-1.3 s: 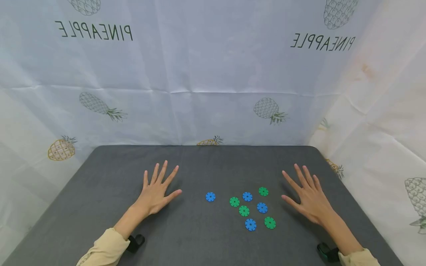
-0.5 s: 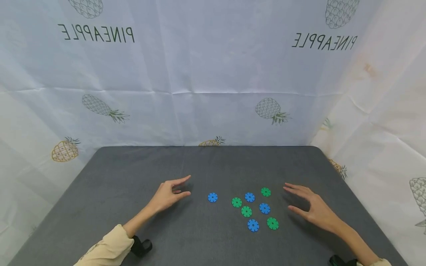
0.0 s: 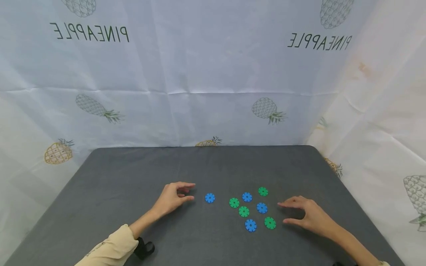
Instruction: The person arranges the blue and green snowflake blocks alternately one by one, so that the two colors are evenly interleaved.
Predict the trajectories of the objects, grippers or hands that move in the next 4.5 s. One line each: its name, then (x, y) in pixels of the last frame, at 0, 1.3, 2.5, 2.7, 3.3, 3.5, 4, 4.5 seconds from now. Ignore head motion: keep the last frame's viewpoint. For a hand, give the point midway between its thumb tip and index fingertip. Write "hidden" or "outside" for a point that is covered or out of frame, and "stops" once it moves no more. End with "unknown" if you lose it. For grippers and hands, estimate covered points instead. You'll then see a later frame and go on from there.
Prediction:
blue snowflake block: (210, 198) (210, 198) (210, 198) (210, 198) (210, 197) (208, 195) (204, 189) (200, 182)
left hand: (194, 194) (201, 199) (210, 199) (210, 199) (210, 199) (208, 197) (202, 191) (198, 184)
right hand: (282, 216) (270, 226) stops

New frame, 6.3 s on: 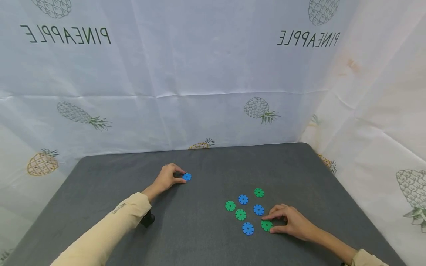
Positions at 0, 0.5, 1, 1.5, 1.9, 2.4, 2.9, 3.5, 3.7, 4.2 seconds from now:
green snowflake block: (267, 225) (267, 225) (266, 225) (267, 226) (268, 223) (264, 212) (255, 202) (244, 191) (241, 189) (234, 182)
right hand: (266, 229) (267, 229) (266, 228) (267, 230) (269, 228) (264, 215) (256, 206) (245, 195) (242, 193) (234, 185)

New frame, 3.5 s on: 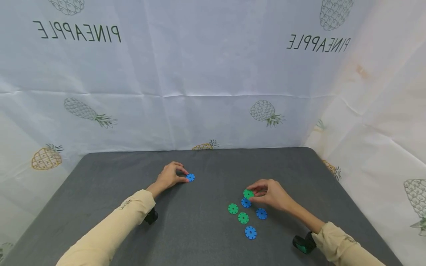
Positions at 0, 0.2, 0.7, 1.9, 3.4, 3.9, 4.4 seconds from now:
green snowflake block: (248, 194) (245, 191) (238, 184) (213, 174) (199, 176) stops
right hand: (249, 198) (246, 196) (238, 187) (212, 176) (199, 177) stops

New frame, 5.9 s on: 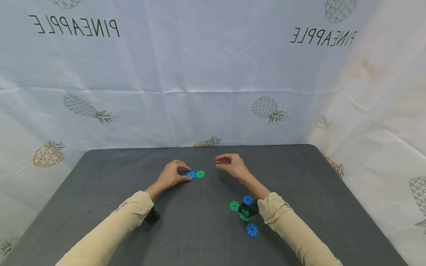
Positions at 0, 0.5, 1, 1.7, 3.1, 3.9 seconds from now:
left hand: (190, 176) (198, 175) stops
right hand: (216, 165) (242, 174) (268, 188) (279, 208) (265, 215) (264, 215)

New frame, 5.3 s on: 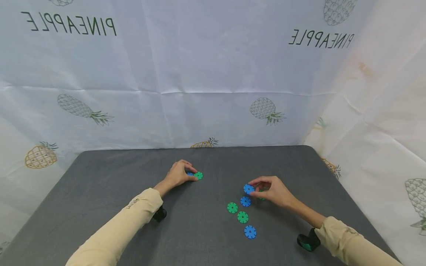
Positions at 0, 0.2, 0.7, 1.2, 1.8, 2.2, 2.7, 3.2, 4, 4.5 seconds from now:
blue snowflake block: (249, 189) (246, 187) (234, 181) (221, 177) (208, 173) stops
right hand: (250, 192) (248, 190) (235, 184) (221, 180) (208, 175) stops

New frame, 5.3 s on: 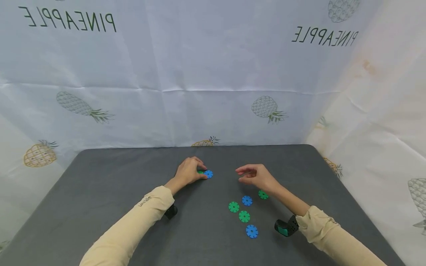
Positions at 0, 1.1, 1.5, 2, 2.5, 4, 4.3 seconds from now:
green snowflake block: (244, 216) (244, 216) (244, 216) (245, 217) (246, 216) (245, 188) (239, 181)
right hand: (239, 178) (248, 219) (246, 220) (245, 220) (246, 220) (246, 192) (242, 184)

